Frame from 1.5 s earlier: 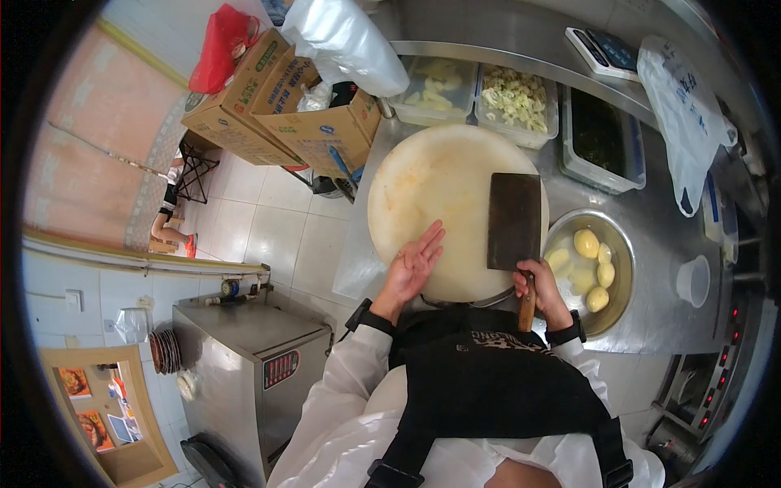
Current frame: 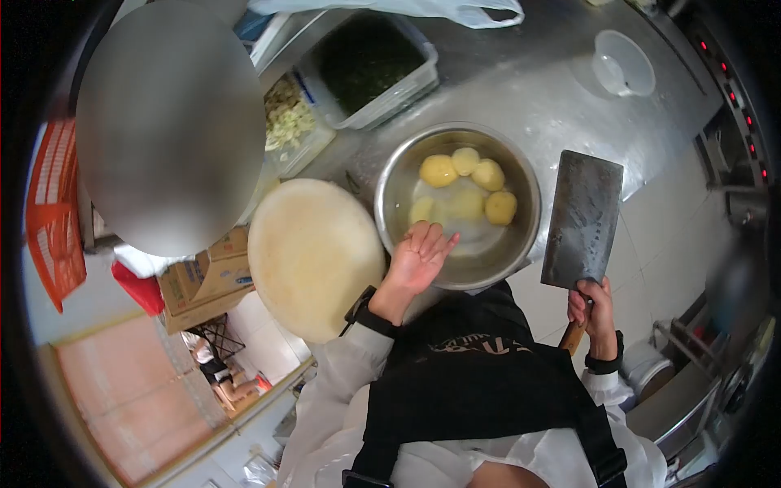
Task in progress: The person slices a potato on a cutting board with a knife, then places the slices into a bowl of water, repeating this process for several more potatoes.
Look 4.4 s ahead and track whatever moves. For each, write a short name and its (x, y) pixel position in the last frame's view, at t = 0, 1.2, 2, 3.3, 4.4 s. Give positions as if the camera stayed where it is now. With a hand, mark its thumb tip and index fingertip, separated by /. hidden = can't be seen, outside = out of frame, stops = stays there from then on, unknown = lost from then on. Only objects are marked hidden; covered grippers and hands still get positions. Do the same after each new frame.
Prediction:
cleaver with wooden handle: (582, 229) (546, 225) (345, 286) (342, 320) (342, 322)
peeled potato: (500, 207) (412, 240) (297, 319) (318, 306) (322, 306)
left hand: (432, 233)/(413, 249) (427, 255)/(411, 220) (309, 336)/(293, 324) (328, 326)/(318, 319) (332, 328)/(320, 321)
right hand: (582, 282)/(582, 292) (551, 277)/(553, 285) (373, 327)/(377, 325) (370, 339)/(339, 305) (367, 343)/(341, 308)

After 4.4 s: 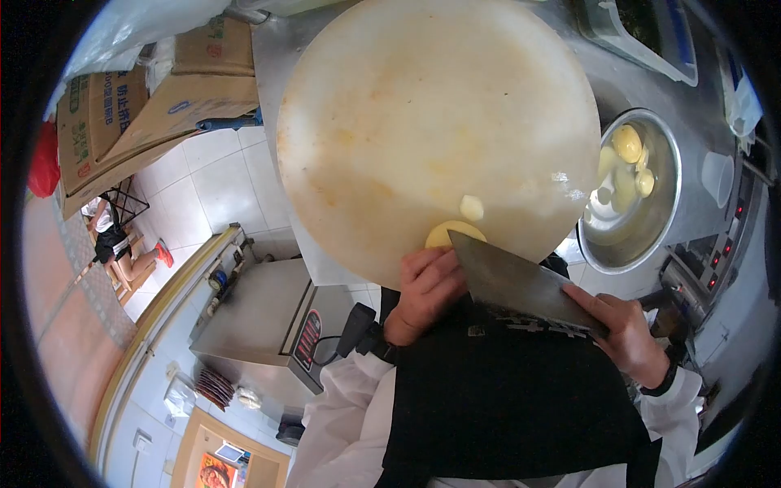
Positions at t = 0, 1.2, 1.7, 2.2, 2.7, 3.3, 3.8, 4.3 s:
cleaver with wooden handle: (515, 285) (512, 289) (506, 289) (498, 285) (494, 285) (476, 259) (627, 229) (528, 239)
peeled potato: (455, 238) (455, 238) (456, 239) (454, 239) (456, 237) (471, 236) (492, 235) (481, 243)
left hand: (464, 279)/(466, 271) (459, 283)/(459, 274) (460, 282)/(457, 274) (452, 289)/(454, 276) (451, 289)/(450, 275) (460, 275)/(465, 273) (517, 242)/(514, 208) (481, 275)/(493, 249)
right hand: (585, 337)/(570, 283) (586, 341)/(568, 289) (582, 340)/(565, 286) (575, 336)/(558, 283) (572, 335)/(553, 285) (549, 318)/(534, 267) (617, 294)/(616, 302) (580, 311)/(573, 270)

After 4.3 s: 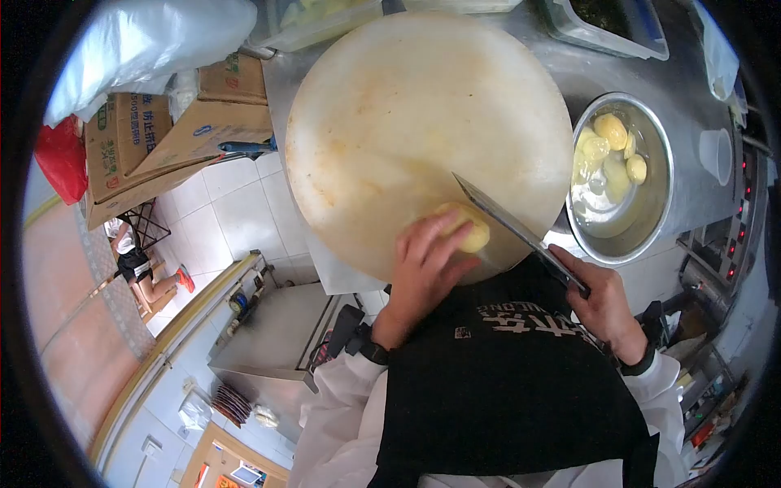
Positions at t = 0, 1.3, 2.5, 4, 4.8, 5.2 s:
cleaver with wooden handle: (510, 224) (501, 259) (491, 249) (490, 243) (586, 233) (583, 229)
peeled potato: (464, 229) (460, 221) (443, 222) (439, 215) (464, 226) (464, 226)
bunch of potato slices: hidden (475, 198) (475, 198) (475, 198) (499, 162) (490, 143)
left hand: (470, 262)/(471, 230) (460, 264)/(468, 251) (457, 265)/(463, 252) (458, 247)/(462, 238) (495, 155)/(491, 149) (484, 141)/(482, 125)
right hand: (573, 291)/(557, 248) (575, 312)/(556, 255) (570, 303)/(549, 252) (560, 305)/(543, 252) (601, 306)/(596, 294) (600, 298)/(593, 276)

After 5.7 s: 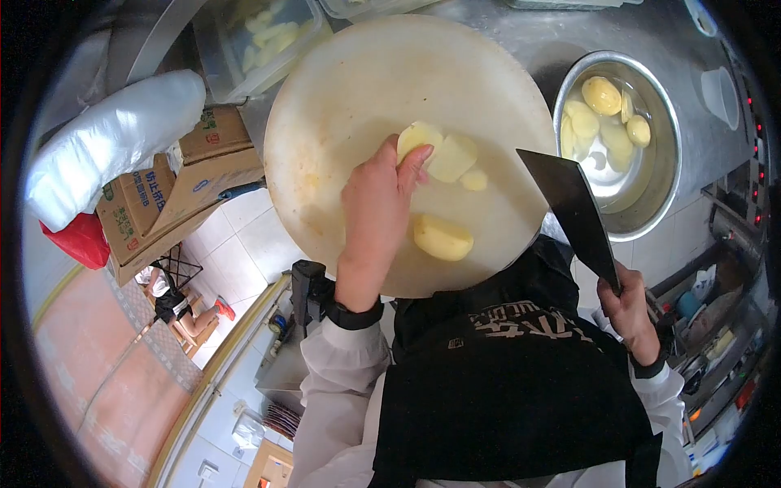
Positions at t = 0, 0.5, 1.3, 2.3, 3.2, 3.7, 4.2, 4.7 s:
cleaver with wooden handle: (574, 215) (571, 214) (569, 213) (444, 189) (559, 202) (612, 186) (493, 233) (491, 279)
peeled potato: (443, 237) (443, 237) (443, 237) (443, 237) (444, 246) (414, 229) (424, 224) (444, 231)
bunch of potato slices: (439, 152) (419, 136) (414, 152) (422, 151) hidden hidden hidden hidden
single thin potato slice: hidden hidden (376, 129) (335, 221) stops
left hand: (430, 161)/(410, 150) (451, 170)/(437, 141) (392, 128)/(384, 124) (321, 192)/(319, 191) (440, 265)/(449, 231) (431, 248)/(396, 211) (443, 266)/(439, 251) (439, 284)/(440, 270)
right hand: (603, 286)/(595, 259) (601, 287)/(592, 261) (599, 286)/(590, 261) (526, 260)/(505, 225) (585, 282)/(580, 283) (624, 264)/(624, 275) (572, 295)/(548, 242) (570, 328)/(545, 262)

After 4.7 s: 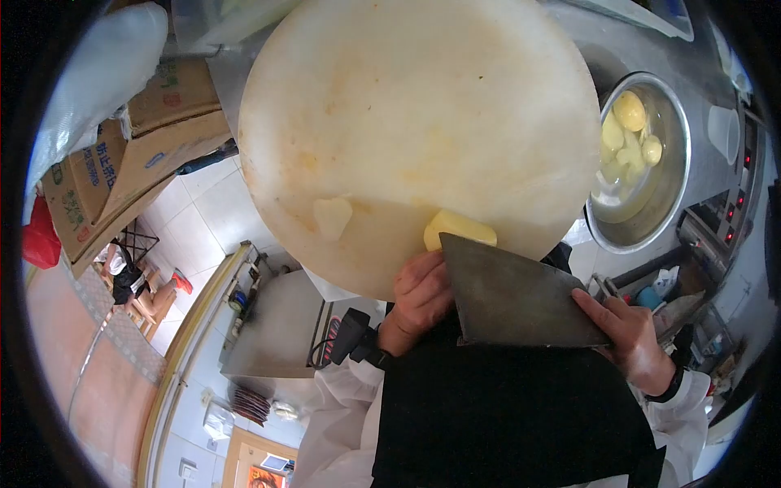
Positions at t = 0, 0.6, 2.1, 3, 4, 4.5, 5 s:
cleaver with wooden handle: (515, 295) (502, 273) (508, 292) (474, 250) (506, 265) (498, 290) (502, 283)
peeled potato: (459, 233) (456, 228) (454, 233) hidden (427, 233) (447, 225) (449, 227)
left hand: (450, 292)/(455, 279) (448, 290)/(455, 279) (452, 290)/(455, 277) (457, 273)/(464, 267) (448, 270)/(452, 265) (441, 285)/(438, 265) (445, 292)/(446, 274)
right hand: (588, 349)/(581, 289) (585, 333)/(568, 270) (591, 341)/(576, 283) (561, 312)/(542, 261) (577, 324)/(565, 284) (590, 342)/(571, 282) (595, 331)/(572, 278)

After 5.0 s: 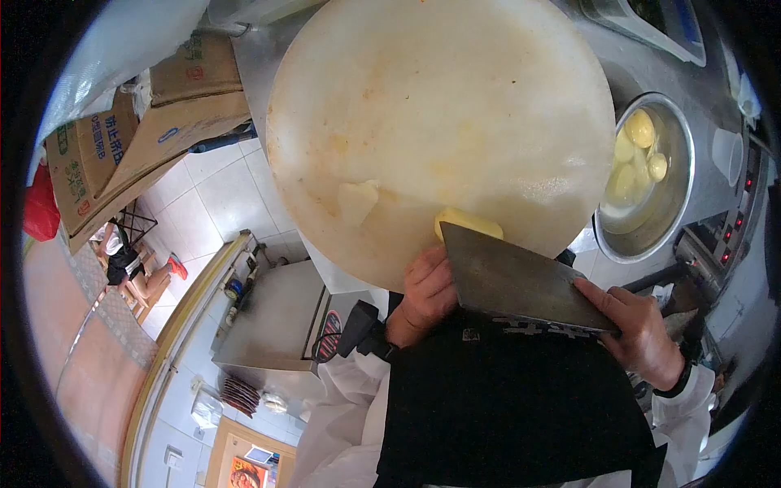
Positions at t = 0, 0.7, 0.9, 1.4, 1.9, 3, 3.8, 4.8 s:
cleaver with wooden handle: (517, 281) (498, 260) (496, 257) (502, 254) (494, 242) (495, 236) (506, 267) (498, 266)
peeled potato: (466, 226) (462, 219) (456, 222) (444, 228) (444, 230) (443, 235) (443, 234) (444, 243)
left hand: (458, 288)/(460, 271) (459, 278)/(465, 268) (457, 277)/(463, 267) (460, 272)/(466, 265) (463, 277)/(476, 261) (458, 279)/(475, 263) (457, 280)/(470, 266) (455, 281)/(464, 268)
right hand: (601, 330)/(585, 279) (583, 326)/(568, 267) (586, 316)/(564, 266) (576, 318)/(558, 264) (567, 310)/(546, 261) (564, 317)/(544, 272) (575, 346)/(554, 298) (571, 342)/(547, 297)

